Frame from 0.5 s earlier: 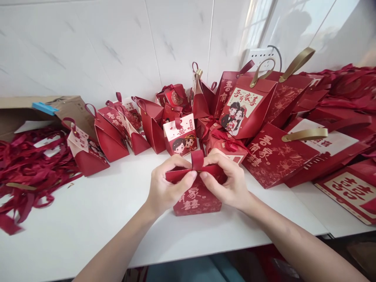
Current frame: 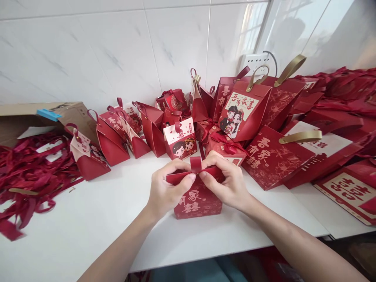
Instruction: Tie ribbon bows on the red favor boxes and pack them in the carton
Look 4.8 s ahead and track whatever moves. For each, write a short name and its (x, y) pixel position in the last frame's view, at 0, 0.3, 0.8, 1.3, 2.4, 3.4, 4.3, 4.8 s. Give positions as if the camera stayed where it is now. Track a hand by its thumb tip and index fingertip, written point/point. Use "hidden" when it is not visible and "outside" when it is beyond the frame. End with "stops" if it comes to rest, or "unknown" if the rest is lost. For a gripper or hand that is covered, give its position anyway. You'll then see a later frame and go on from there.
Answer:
red floral favor box with ribbon loop: (197, 196) (197, 196) (198, 194) (197, 195) (197, 195) (78, 189) (87, 181) (87, 181)
white-topped favor box with cartoon couple: (180, 140) (180, 140) (180, 140) (180, 140) (180, 140) (180, 140) (191, 177) (192, 186)
left hand: (193, 173)/(195, 172) (193, 172)/(193, 173) (193, 173)/(193, 174) (193, 172)/(195, 173) (191, 173)/(195, 174) (81, 192)/(49, 188) (175, 162)/(173, 167) (181, 170)/(179, 176)
right hand: (203, 170)/(200, 173) (201, 172)/(201, 175) (200, 169)/(202, 174) (201, 171)/(199, 172) (203, 171)/(203, 176) (187, 186)/(180, 185) (197, 182)/(192, 180) (188, 155)/(186, 155)

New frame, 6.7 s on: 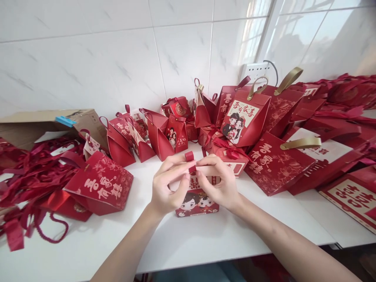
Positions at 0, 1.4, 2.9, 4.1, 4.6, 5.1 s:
left hand: (187, 172)/(198, 160) (188, 167)/(188, 169) (160, 153)/(150, 145) (191, 174)/(197, 163) (192, 173)/(187, 156) (188, 185)/(180, 169)
right hand: (199, 170)/(200, 165) (199, 169)/(199, 168) (198, 171)/(202, 174) (200, 170)/(201, 171) (199, 171)/(204, 171) (210, 164)/(206, 155)

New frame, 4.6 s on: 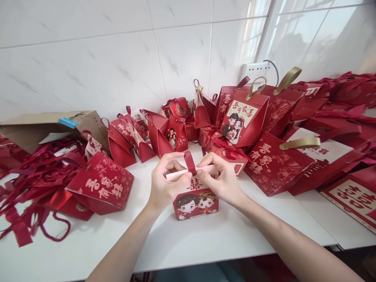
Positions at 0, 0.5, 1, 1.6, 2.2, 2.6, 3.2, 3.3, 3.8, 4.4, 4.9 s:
white-topped favor box with cartoon couple: (195, 196) (194, 196) (118, 177) (112, 176) stops
square red favor box with satin bow: (230, 159) (230, 159) (230, 159) (201, 168) (194, 186) (187, 189) (192, 197) (194, 202) (197, 204) (202, 202) (196, 186)
red favor box with couple portrait and gold handle: (243, 119) (243, 119) (243, 119) (243, 119) (243, 119) (229, 159) (219, 150) (214, 152) (190, 153) (175, 149) (175, 149)
left hand: (190, 173)/(185, 157) (186, 185)/(179, 169) (117, 177)/(99, 180) (195, 174)/(185, 156) (185, 173)/(182, 154) (180, 169)/(185, 164) (184, 176)/(189, 171) (186, 181)/(192, 175) (189, 183)/(192, 182) (190, 183)/(194, 179) (176, 170)/(182, 165)
right hand: (197, 172)/(202, 172) (208, 164)/(204, 155) (199, 163)/(195, 163) (205, 156)/(210, 147) (197, 163)/(204, 174) (236, 176)/(223, 169) (238, 135)/(231, 129) (221, 134)/(217, 126) (197, 157)/(202, 142) (191, 145)/(196, 141) (200, 149)/(209, 163)

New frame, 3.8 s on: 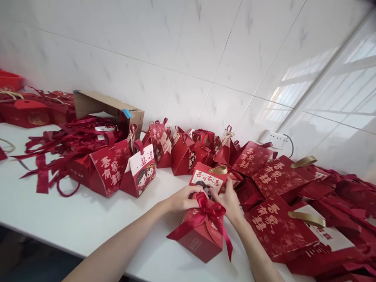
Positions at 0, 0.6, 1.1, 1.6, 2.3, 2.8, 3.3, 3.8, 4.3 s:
square red favor box with satin bow: (203, 230) (207, 231) (209, 212) (209, 215) (201, 222) (213, 222) (213, 221) (229, 229) (231, 214)
red favor box with couple portrait and gold handle: (209, 180) (200, 171) stops
left hand: (206, 206)/(207, 206) (205, 207)/(208, 205) (197, 189)/(203, 187) (206, 203)/(208, 188) (194, 189)/(177, 207) (204, 219)/(189, 242) (186, 197)/(169, 205) (189, 133)/(181, 144) (231, 136)/(233, 135)
right hand: (214, 187)/(222, 176) (211, 173)/(213, 172) (225, 182)/(224, 196) (220, 210)/(225, 218) (235, 222)/(235, 231) (234, 218)/(229, 229) (244, 208)/(242, 217) (277, 160)/(274, 171) (286, 142)/(261, 152)

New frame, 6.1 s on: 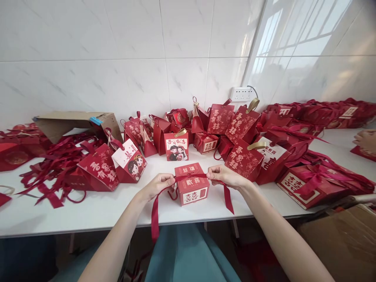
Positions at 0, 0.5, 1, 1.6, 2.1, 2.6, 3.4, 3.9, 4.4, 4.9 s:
left hand: (178, 180)/(172, 188) (182, 175)/(172, 183) (180, 172)/(180, 175) (190, 163)/(190, 163) (192, 166)/(191, 166) (190, 161)/(186, 162) (189, 172)/(189, 169) (192, 172)/(190, 175) (191, 168)/(193, 177) (192, 168)/(191, 176)
right hand: (206, 175)/(214, 180) (189, 170)/(192, 174) (188, 169)/(185, 165) (190, 172)/(192, 164) (189, 171)/(189, 164) (191, 174)/(191, 163) (192, 168)/(190, 167) (193, 168)/(191, 168) (193, 168)/(192, 166) (194, 175)/(194, 175)

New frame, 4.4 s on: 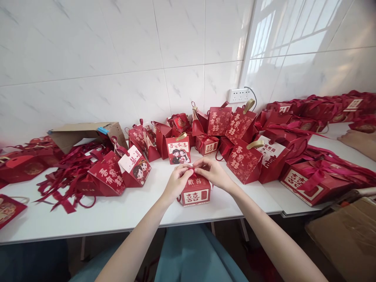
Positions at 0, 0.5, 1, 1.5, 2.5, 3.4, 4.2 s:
left hand: (192, 169)/(194, 177) (193, 168)/(193, 177) (187, 165)/(189, 175) (183, 173)/(182, 180) (186, 174)/(186, 180) (186, 174)/(185, 180) (185, 177)/(182, 182)
right hand: (194, 169)/(193, 167) (195, 176)/(195, 176) (197, 171)/(196, 177) (206, 172)/(203, 175) (202, 176)/(200, 177) (203, 175)/(202, 175) (205, 178)/(204, 177)

